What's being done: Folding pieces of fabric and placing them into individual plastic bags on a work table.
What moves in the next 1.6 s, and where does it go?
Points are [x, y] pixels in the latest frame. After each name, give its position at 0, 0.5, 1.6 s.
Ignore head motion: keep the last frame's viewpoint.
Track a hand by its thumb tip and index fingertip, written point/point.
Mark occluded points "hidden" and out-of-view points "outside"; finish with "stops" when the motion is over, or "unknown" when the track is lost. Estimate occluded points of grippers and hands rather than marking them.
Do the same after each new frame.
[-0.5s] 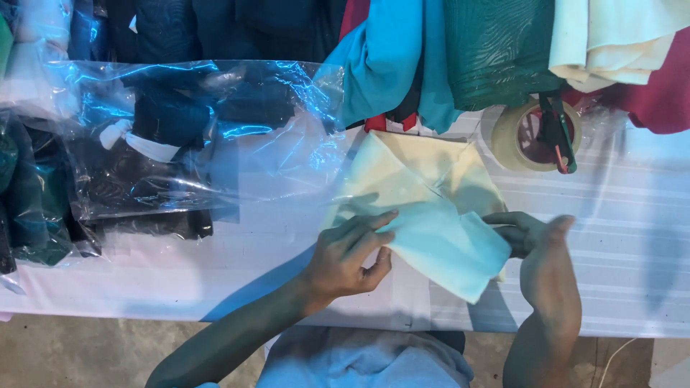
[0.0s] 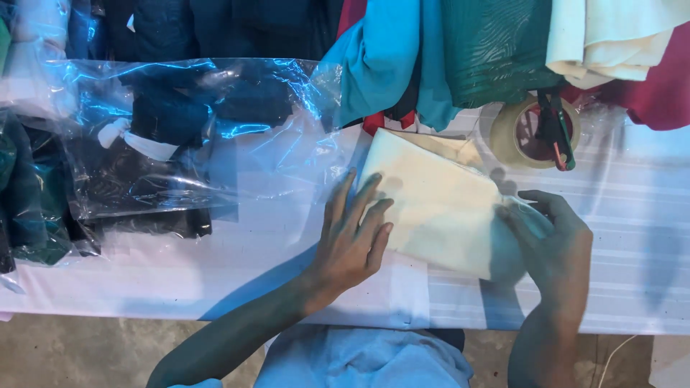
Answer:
cream fabric piece: [433, 205] [420, 210] [420, 186]
left hand: [388, 223]/[390, 203] [367, 223]/[361, 184] [418, 257]/[425, 224]
right hand: [503, 210]/[520, 199] [474, 234]/[492, 227] [458, 160]/[472, 143]

